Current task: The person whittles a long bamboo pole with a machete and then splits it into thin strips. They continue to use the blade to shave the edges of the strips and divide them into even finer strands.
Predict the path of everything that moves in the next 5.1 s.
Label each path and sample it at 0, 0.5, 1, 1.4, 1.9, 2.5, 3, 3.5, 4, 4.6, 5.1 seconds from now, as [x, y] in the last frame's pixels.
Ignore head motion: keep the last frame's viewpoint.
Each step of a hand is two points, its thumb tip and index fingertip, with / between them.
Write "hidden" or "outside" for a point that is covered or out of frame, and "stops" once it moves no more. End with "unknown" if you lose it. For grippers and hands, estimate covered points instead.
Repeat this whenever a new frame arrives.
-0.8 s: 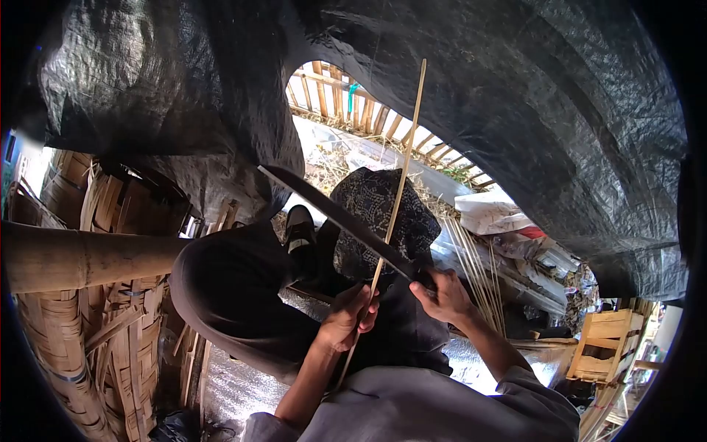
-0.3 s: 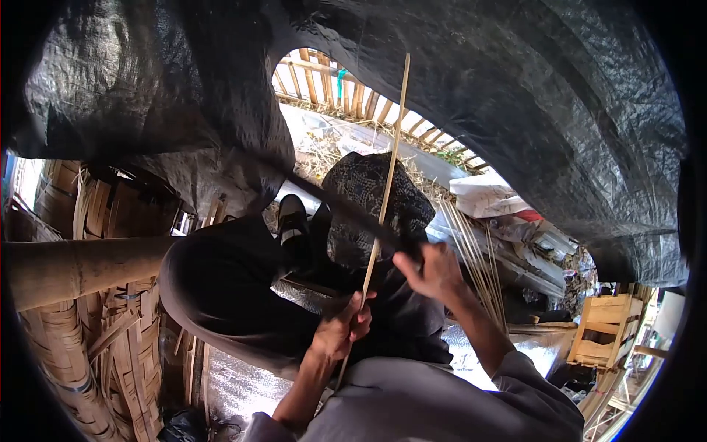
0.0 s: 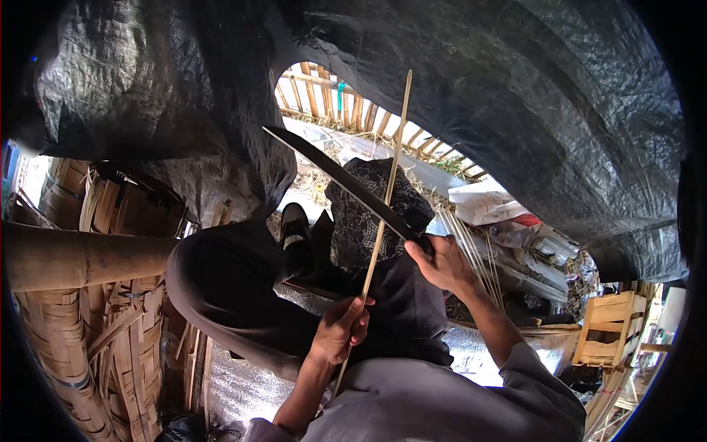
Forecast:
long flat bamboo strip: [380, 230] [381, 229] [384, 222] [378, 222] [386, 222] [382, 217] [382, 220] [379, 219] [382, 212] [391, 213] [397, 212]
dark-bladed machete: [353, 187] [394, 155] [343, 244] [374, 182] [354, 200] [349, 196] [351, 218] [365, 188] [382, 136] [427, 75] [434, 210]
left hand: [359, 298]/[372, 304] [358, 303]/[373, 304] [358, 293]/[378, 297] [350, 289]/[376, 297] [374, 300]/[366, 292] [368, 297]/[364, 299] [368, 299]/[364, 302] [366, 302]/[360, 300] [367, 312]/[359, 310] [372, 319]/[364, 324] [366, 317]/[369, 327]
right hand: [409, 247]/[421, 244] [437, 213]/[454, 226] [411, 262]/[435, 251] [423, 225]/[442, 236] [416, 240]/[437, 238] [416, 229]/[434, 227] [419, 242]/[442, 241] [428, 223]/[452, 229] [447, 183]/[463, 196] [476, 130]/[492, 157] [448, 234]/[444, 256]

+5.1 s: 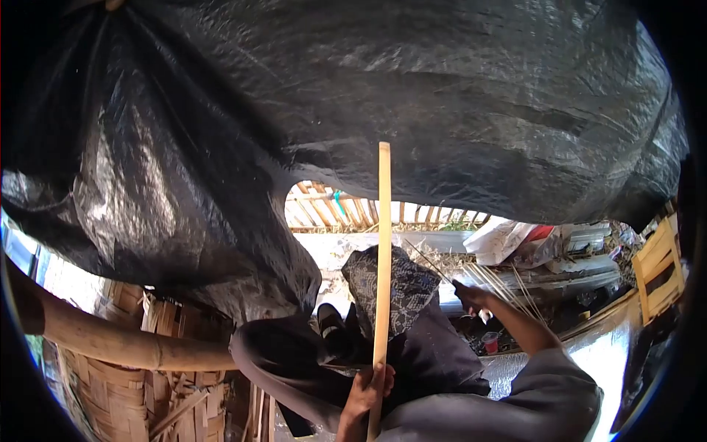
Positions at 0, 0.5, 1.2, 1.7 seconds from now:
long flat bamboo strip: [383, 282] [388, 296] [409, 305] [388, 297]
dark-bladed machete: [435, 269] [463, 281] [451, 236] [379, 263]
left hand: [382, 365]/[390, 374] [376, 371]/[384, 375] [383, 380]/[385, 381] [359, 380]/[363, 382]
right hand: [454, 282]/[459, 303] [478, 311]/[473, 330] [466, 301]/[472, 313] [416, 332]/[424, 316]

